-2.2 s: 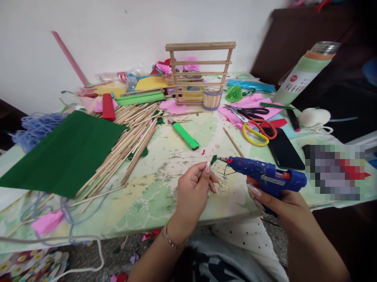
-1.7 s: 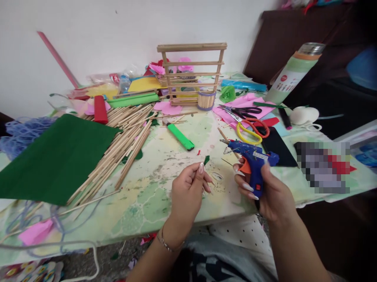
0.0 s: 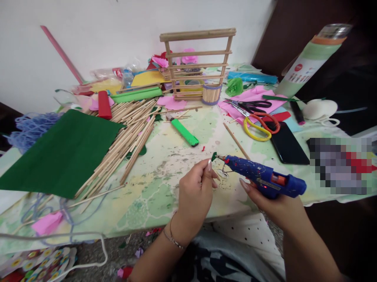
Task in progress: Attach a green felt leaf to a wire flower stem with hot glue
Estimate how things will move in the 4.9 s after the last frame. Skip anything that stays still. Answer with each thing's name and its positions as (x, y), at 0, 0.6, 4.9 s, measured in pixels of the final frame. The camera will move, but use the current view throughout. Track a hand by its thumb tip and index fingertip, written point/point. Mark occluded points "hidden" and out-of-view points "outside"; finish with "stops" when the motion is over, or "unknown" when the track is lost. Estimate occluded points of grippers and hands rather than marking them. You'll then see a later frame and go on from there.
blue hot glue gun: (263, 176) (278, 165) (230, 137)
green wire stem with felt tip: (213, 159) (212, 159) (152, 151)
left hand: (210, 166)/(216, 168) (210, 165)/(214, 167) (157, 151)/(153, 152)
right hand: (242, 182)/(244, 177) (252, 173)/(258, 178) (323, 160)/(316, 160)

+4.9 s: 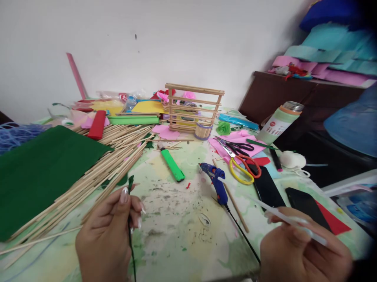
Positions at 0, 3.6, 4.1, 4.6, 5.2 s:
blue hot glue gun: (216, 178) (216, 178) (216, 178) (216, 178) (229, 176)

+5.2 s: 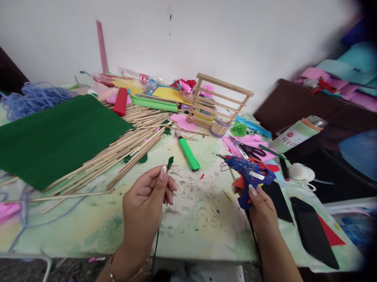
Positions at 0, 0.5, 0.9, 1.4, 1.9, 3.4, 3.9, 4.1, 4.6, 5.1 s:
blue hot glue gun: (250, 174) (260, 190) (260, 203) (251, 207) stops
green wire stem with felt tip: (169, 165) (191, 170) (206, 177) (211, 180) stops
long translucent glue stick: hidden (293, 207) (296, 225) (295, 236) (296, 239) (297, 244) (304, 253) stops
left hand: (168, 171)/(169, 168) (187, 176)/(187, 175) (205, 183)/(206, 180) (207, 189)/(210, 187) stops
right hand: (248, 186)/(240, 182) (260, 204)/(241, 190) (249, 213)/(240, 214) (232, 210)/(233, 214) (229, 209)/(233, 215) (228, 208)/(236, 222) (227, 214)/(232, 214) (230, 213)/(233, 214) (228, 211)/(234, 212) (226, 210)/(235, 220)

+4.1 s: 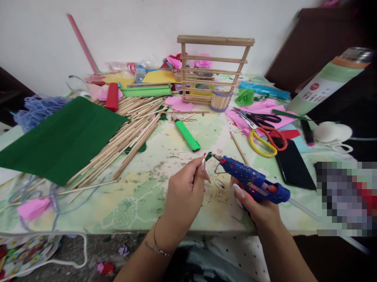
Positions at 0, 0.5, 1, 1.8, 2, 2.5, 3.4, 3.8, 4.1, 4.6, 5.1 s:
blue hot glue gun: (253, 180) (255, 181) (254, 180) (257, 180) (255, 181) (252, 181) (252, 180) (255, 180) (255, 179) (284, 161) hidden
green wire stem with felt tip: (208, 157) (208, 158) (208, 157) (208, 157) (209, 157) (208, 157) (209, 157) (210, 158) (211, 158) (206, 158) (205, 174)
long translucent glue stick: (323, 222) (322, 221) (323, 221) (328, 225) (326, 224) (325, 222) (326, 222) (329, 224) (330, 225) (329, 181) hidden
left hand: (203, 166)/(208, 166) (203, 166)/(208, 165) (204, 167)/(209, 166) (204, 167)/(208, 164) (204, 167)/(208, 164) (204, 167)/(207, 162) (205, 167)/(208, 164) (207, 167)/(211, 165) (207, 168)/(211, 164) (203, 163)/(206, 162) (204, 180)/(205, 180)
right hand: (230, 187)/(235, 188) (229, 186)/(237, 186) (228, 185)/(239, 194) (231, 188)/(239, 186) (229, 187)/(236, 181) (226, 185)/(231, 176) (227, 183)/(232, 179) (228, 183)/(233, 182) (230, 181)/(235, 184) (261, 160)/(256, 167) unknown

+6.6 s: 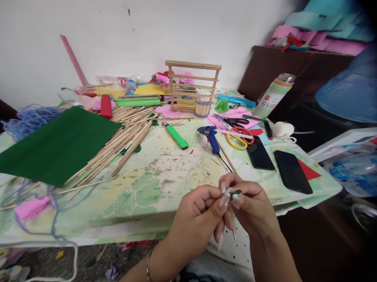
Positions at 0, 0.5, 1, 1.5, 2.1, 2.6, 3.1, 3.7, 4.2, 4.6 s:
green wire stem with felt tip: (233, 195) (232, 200) (233, 197) (229, 200) (226, 204) (234, 194) (238, 205) (236, 198) (235, 198) (231, 199)
left hand: (234, 195)/(229, 206) (232, 195)/(241, 208) (225, 208)/(232, 206) (230, 204)/(237, 215) (235, 206)/(239, 200) (224, 204)/(229, 196) (232, 214)/(237, 226) (227, 206)/(232, 203) (225, 205)/(229, 203) (225, 206)/(227, 209)
right hand: (233, 197)/(231, 193) (238, 191)/(240, 193) (235, 190)/(239, 193) (242, 186)/(240, 189) (243, 186)/(240, 190) (238, 191)/(238, 190) (245, 201)/(240, 198) (252, 211)/(239, 182) (241, 214)/(237, 172) (237, 194)/(239, 194)

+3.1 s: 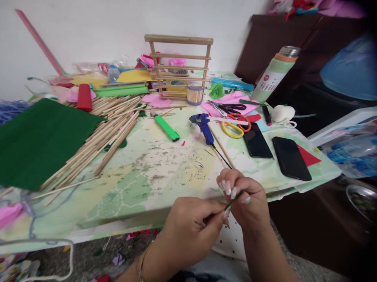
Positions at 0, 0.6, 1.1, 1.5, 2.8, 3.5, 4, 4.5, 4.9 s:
green wire stem with felt tip: (231, 202) (228, 194) (228, 194) (223, 195) (224, 194) (219, 194) (216, 196) (218, 191) (216, 190)
left hand: (224, 211)/(230, 224) (219, 204)/(224, 199) (216, 202)/(222, 199) (217, 203)/(219, 205) (216, 203)/(220, 203) (215, 203)/(219, 214) (216, 201)/(219, 213) (218, 199)/(219, 210) (217, 199)/(217, 208)
right hand: (239, 198)/(233, 195) (246, 210)/(232, 176) (233, 214)/(231, 164) (230, 189)/(232, 189) (230, 185)/(228, 189) (228, 177)/(223, 181) (222, 175)/(219, 185) (222, 171)/(218, 181) (228, 171)/(216, 172)

